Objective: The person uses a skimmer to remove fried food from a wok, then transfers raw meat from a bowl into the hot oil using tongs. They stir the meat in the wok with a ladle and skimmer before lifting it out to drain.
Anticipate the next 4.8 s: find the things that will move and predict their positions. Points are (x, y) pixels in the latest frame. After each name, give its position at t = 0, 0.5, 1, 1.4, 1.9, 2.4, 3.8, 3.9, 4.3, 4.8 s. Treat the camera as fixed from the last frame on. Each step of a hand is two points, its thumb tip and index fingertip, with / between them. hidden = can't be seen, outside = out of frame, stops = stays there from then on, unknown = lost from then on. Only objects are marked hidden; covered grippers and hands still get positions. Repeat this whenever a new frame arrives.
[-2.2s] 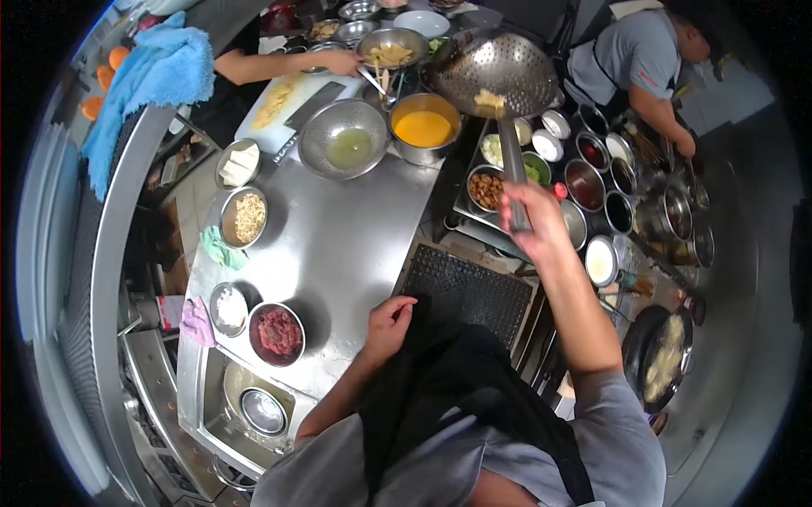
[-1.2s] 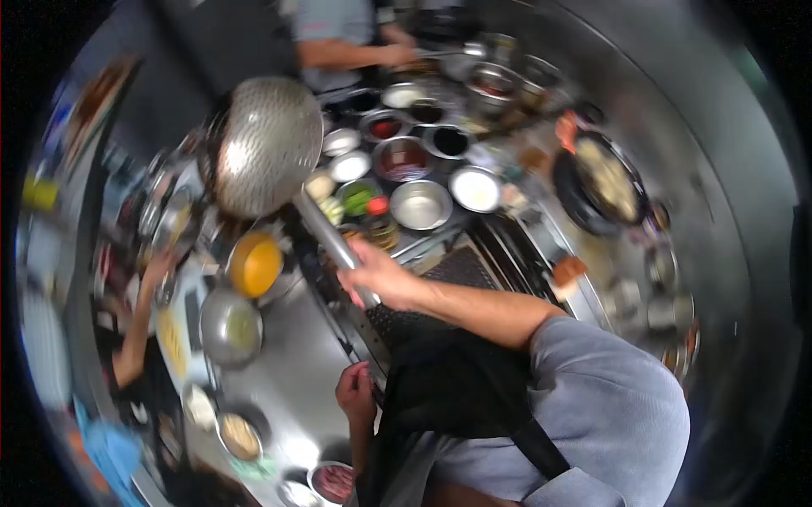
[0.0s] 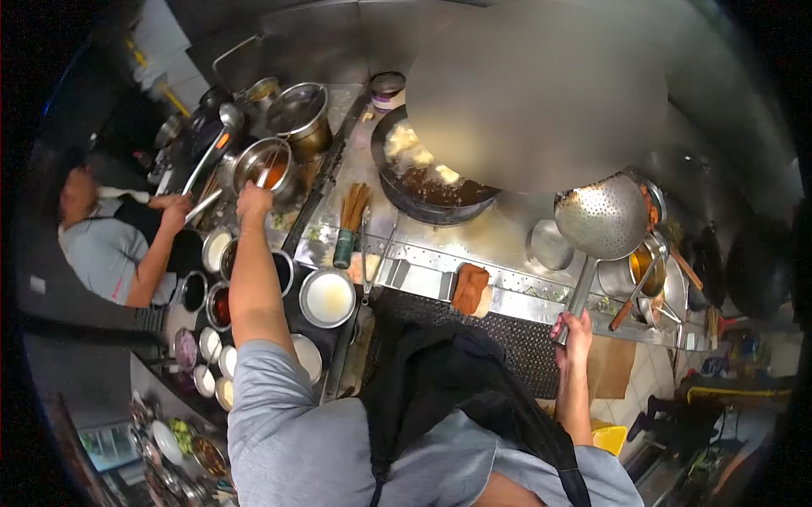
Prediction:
large perforated steel skimmer: (600, 218) (597, 235) (603, 216) (607, 222) (605, 255) (606, 263) (461, 125) (461, 127) (467, 129) (448, 153)
wire mesh strainer: (296, 109) (364, 95) (427, 128) (461, 164) (428, 140) (393, 140) (387, 141) (389, 142) (391, 141) (377, 132)
left hand: (264, 188)/(249, 184) (320, 196)/(321, 176) (378, 205)/(382, 191) (386, 224)/(395, 207) (380, 247)/(379, 225) (366, 225)/(371, 215) (371, 254)/(366, 235) (370, 255)/(366, 236) (373, 255)/(368, 236) (368, 251)/(361, 231)
right hand: (567, 313)/(570, 311) (555, 320)/(558, 318) (567, 312)/(571, 311) (574, 322)/(577, 320) (573, 350)/(575, 348) (573, 356)/(575, 354) (521, 191)/(521, 174) (522, 200)/(521, 183) (513, 214)/(515, 192) (486, 224)/(490, 203)

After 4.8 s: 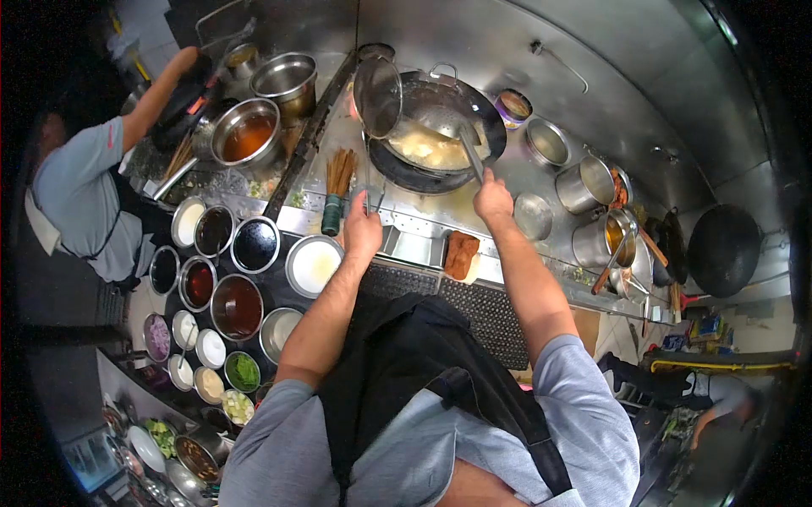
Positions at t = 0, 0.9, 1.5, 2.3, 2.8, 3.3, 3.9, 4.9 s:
wire mesh strainer: (377, 96) (305, 78) (285, 68) stops
shallow steel bowl of white starch: hidden hidden hidden outside outside outside (447, 342) (548, 300)
long metal tongs: (363, 228) (363, 228) (363, 228) (363, 228) (363, 228) (363, 228) (363, 228) (372, 211)
left hand: (372, 212)/(363, 192) (299, 175)/(290, 157) (257, 179)/(252, 170) (393, 433)/(385, 427) outside outside (417, 359)/(413, 356) (373, 238)/(357, 223)
right hand: (487, 190)/(490, 171) (472, 337)/(476, 325) (509, 368)/(513, 367) (511, 280)/(512, 274) (478, 309)/(477, 301) (480, 324)/(479, 319) (467, 330)/(467, 330) (552, 324)/(550, 324)

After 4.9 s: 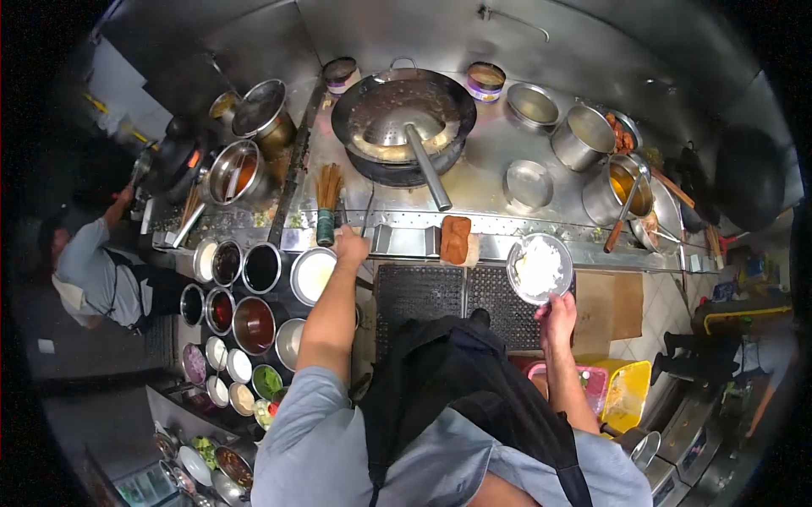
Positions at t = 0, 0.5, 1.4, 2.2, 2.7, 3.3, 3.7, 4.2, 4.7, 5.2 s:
shallow steel bowl of white starch: (539, 267) (558, 215) (559, 205) (529, 177) (535, 196) (531, 192) (531, 177) (557, 193) (565, 204) (560, 202)
long metal tongs: (359, 215) (416, 228) (561, 194) (507, 157) (534, 171) (537, 168) (499, 113) (439, 75) (562, 183) (558, 180)
starch-coated piece of meat: hidden hidden (546, 220) (521, 189) (535, 210) (542, 198) (530, 133) (455, 88) (488, 94) (488, 94)
left hand: (364, 240)/(348, 229) (410, 274)/(387, 254) (528, 192)/(541, 172) (461, 152)/(480, 131) (499, 161)/(524, 145) (505, 150)/(520, 142) (454, 107)/(469, 89) (414, 88)/(406, 76) (534, 177)/(557, 159) (534, 170)/(548, 154)
right hand: (553, 294)/(551, 295) (565, 233)/(569, 240) (566, 217)/(567, 221) (542, 195)/(541, 198) (548, 204)/(549, 207) (545, 201)/(544, 204) (546, 194)/(545, 196) (569, 213)/(570, 216) (576, 211)/(577, 215) (572, 210)/(569, 210)

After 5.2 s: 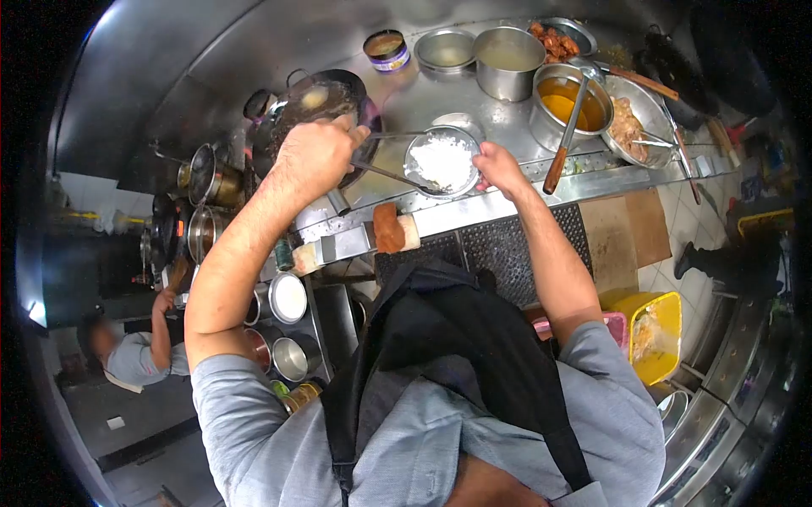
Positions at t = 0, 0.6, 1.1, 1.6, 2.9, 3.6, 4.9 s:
shallow steel bowl of white starch: (443, 162) (411, 153) (395, 139) (437, 149) (478, 221) (560, 462) hidden
long metal tongs: (388, 156) (343, 146) (261, 110) (259, 103) (289, 99) (461, 284) (301, 239)
starch-coated piece of meat: (440, 164) (407, 152) (303, 94) (308, 96) hidden hidden hidden
left hand: (350, 163)/(364, 134) (301, 161)/(311, 131) (234, 130)/(232, 111) (241, 133)/(236, 124) (269, 137)/(257, 120) (418, 305)/(420, 272) (331, 260)/(329, 262)
right hand: (474, 161)/(473, 163) (440, 153)/(438, 155) (424, 142)/(423, 144) (468, 156)/(469, 160) (504, 244)/(504, 247) (549, 469)/(548, 467) (512, 346)/(517, 346)

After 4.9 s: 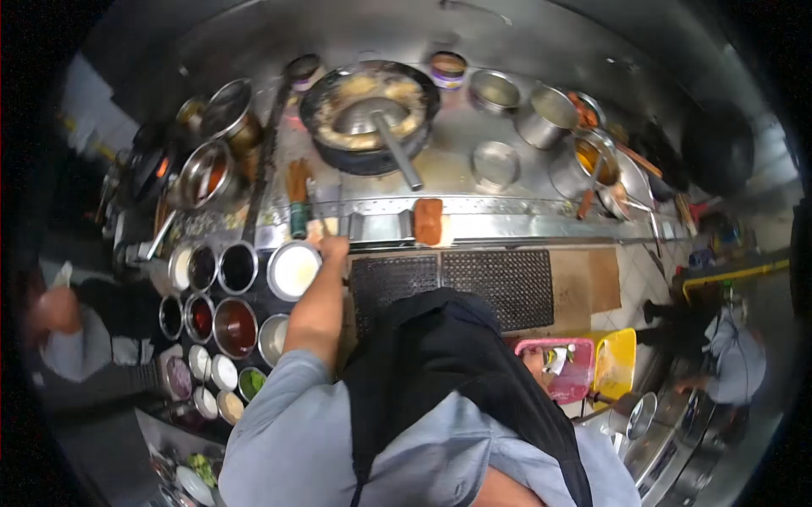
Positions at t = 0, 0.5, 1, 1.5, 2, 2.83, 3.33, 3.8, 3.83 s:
large perforated steel skimmer: (372, 119) (372, 119) (372, 119) (372, 119) (372, 119) (377, 116) (365, 106) (382, 99) (382, 99)
left hand: (345, 244)/(339, 247) (376, 283)/(372, 277) (394, 328)/(391, 333) (368, 355)/(367, 359) (368, 348)/(366, 352) (423, 178)/(392, 157) (351, 157)/(339, 135) (354, 149)/(342, 138) (353, 150)/(343, 139)
right hand: (525, 348)/(527, 349) (531, 323)/(532, 324) (560, 297)/(556, 307) (507, 369)/(510, 370) (511, 336)/(514, 336) (533, 325)/(535, 325) (546, 295)/(543, 297) (539, 306)/(538, 307) (539, 303)/(537, 305)

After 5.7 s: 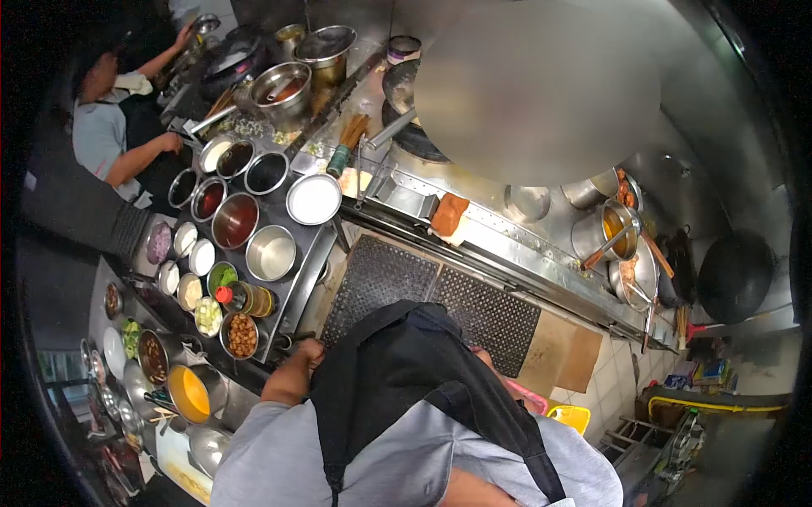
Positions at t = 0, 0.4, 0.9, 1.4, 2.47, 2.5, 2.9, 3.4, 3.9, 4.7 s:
large perforated steel skimmer: (402, 118) (402, 118) (402, 118) (402, 118) (452, 100) (451, 100) (442, 95) (431, 73) (442, 101) (428, 103)
steel ladle with wooden handle: (612, 242) (612, 242) (612, 242) (612, 242) (554, 183) (546, 175) (495, 138) (484, 134) (474, 130) (471, 159)
left hand: (324, 351)/(326, 357) (345, 326)/(343, 327) (329, 343)/(323, 338) (328, 332)/(321, 330) (390, 145)/(394, 120) (389, 146)/(395, 117) (378, 119)/(388, 103) (379, 109)/(379, 107) (411, 120)/(410, 127) (418, 130)/(417, 137)
right hand: (471, 347)/(465, 346) (463, 355)/(462, 356) (467, 347)/(461, 347) (532, 310)/(525, 311) (539, 227)/(539, 217) (532, 222)/(532, 212) (491, 176)/(488, 176) (486, 166)/(482, 167) (476, 162)/(473, 161) (479, 200)/(473, 188)

